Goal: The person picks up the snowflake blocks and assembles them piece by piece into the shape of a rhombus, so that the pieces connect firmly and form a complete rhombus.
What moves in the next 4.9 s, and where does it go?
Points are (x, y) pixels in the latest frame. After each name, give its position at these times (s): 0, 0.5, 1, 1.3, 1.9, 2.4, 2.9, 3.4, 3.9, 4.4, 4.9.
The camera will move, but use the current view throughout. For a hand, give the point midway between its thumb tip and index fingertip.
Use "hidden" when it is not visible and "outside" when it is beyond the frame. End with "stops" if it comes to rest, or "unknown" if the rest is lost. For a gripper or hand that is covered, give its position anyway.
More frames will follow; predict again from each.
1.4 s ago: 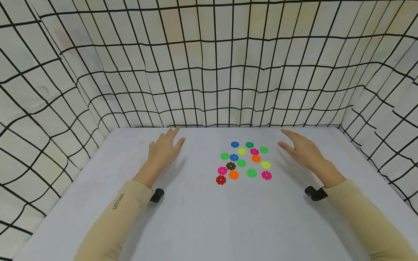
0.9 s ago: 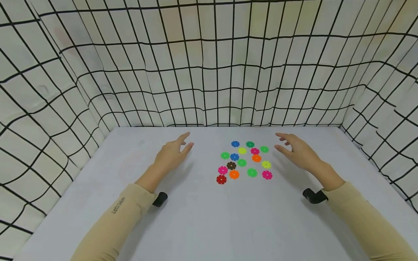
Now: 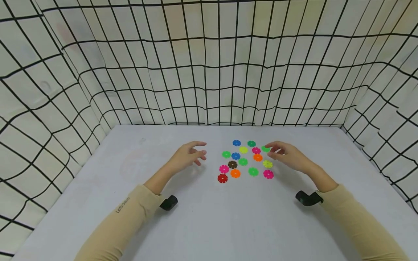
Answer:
pink snowflake block: (224, 169) (224, 169) (224, 169) (224, 169) (224, 169) (224, 168) (222, 167) (218, 160) (217, 151) (224, 152) (228, 153)
yellow snowflake block: (268, 164) (268, 164) (268, 164) (268, 164) (268, 164) (266, 163) (267, 162) (266, 157) (262, 148) (254, 144) (245, 150)
left hand: (198, 148) (207, 161) (211, 164) (215, 165) (217, 168) (215, 168) (215, 166) (211, 157) (210, 148) (217, 148) (221, 150)
right hand: (258, 152) (255, 157) (255, 160) (257, 161) (257, 163) (258, 163) (258, 162) (257, 156) (253, 146) (246, 143) (238, 149)

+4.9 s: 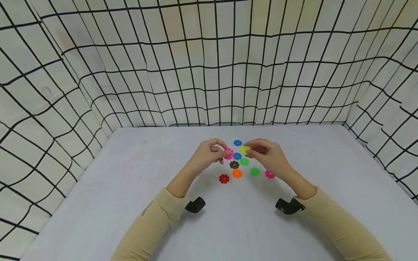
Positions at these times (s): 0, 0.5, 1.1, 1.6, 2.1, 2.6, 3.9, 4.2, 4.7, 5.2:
yellow snowflake block: (246, 150) (243, 152) (241, 153) (239, 154) (238, 156) (238, 157) (230, 153) stops
pink snowflake block: (269, 175) (269, 175) (269, 175) (269, 175) (269, 175) (269, 175) (269, 175) (269, 173) (270, 174) (267, 166)
right hand: (238, 149) (235, 152) (234, 154) (232, 155) (231, 157) (232, 158) (257, 170) (260, 173) (261, 174) (260, 166)

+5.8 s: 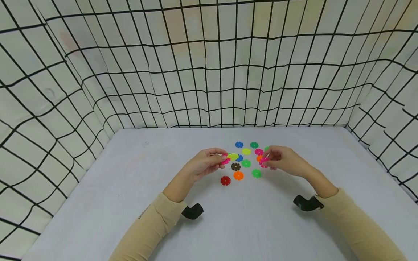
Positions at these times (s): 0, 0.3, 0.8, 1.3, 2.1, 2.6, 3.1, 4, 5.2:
pink snowflake block: (264, 162) (259, 158) (253, 153) (243, 152) (240, 152) (239, 154) (237, 155) stops
right hand: (255, 162) (250, 157) (245, 151) (236, 149) (233, 149) (232, 150) (230, 152) stops

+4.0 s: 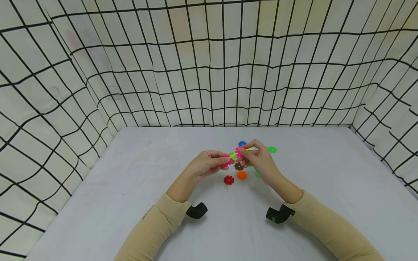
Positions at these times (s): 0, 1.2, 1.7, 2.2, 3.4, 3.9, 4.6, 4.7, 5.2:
right hand: (233, 150) (233, 151) (232, 151) (243, 147) (265, 148) (265, 147) (264, 149) (264, 149) (264, 146)

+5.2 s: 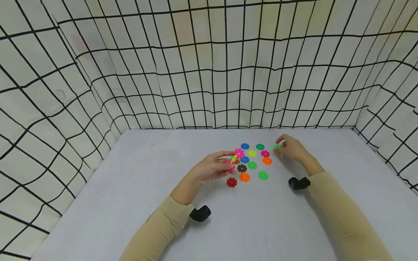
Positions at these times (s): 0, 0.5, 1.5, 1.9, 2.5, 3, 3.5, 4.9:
pink snowflake block: (231, 167) (230, 166) (231, 168) (231, 168) (232, 169) (231, 168) (230, 168) (223, 160)
light green snowflake block: (277, 146) (278, 142) (260, 139) (252, 143) (247, 145) (248, 147) (248, 149) (244, 154)
right hand: (266, 148) (267, 141) (249, 139) (241, 143) (237, 146) (237, 147) (239, 149) (238, 154)

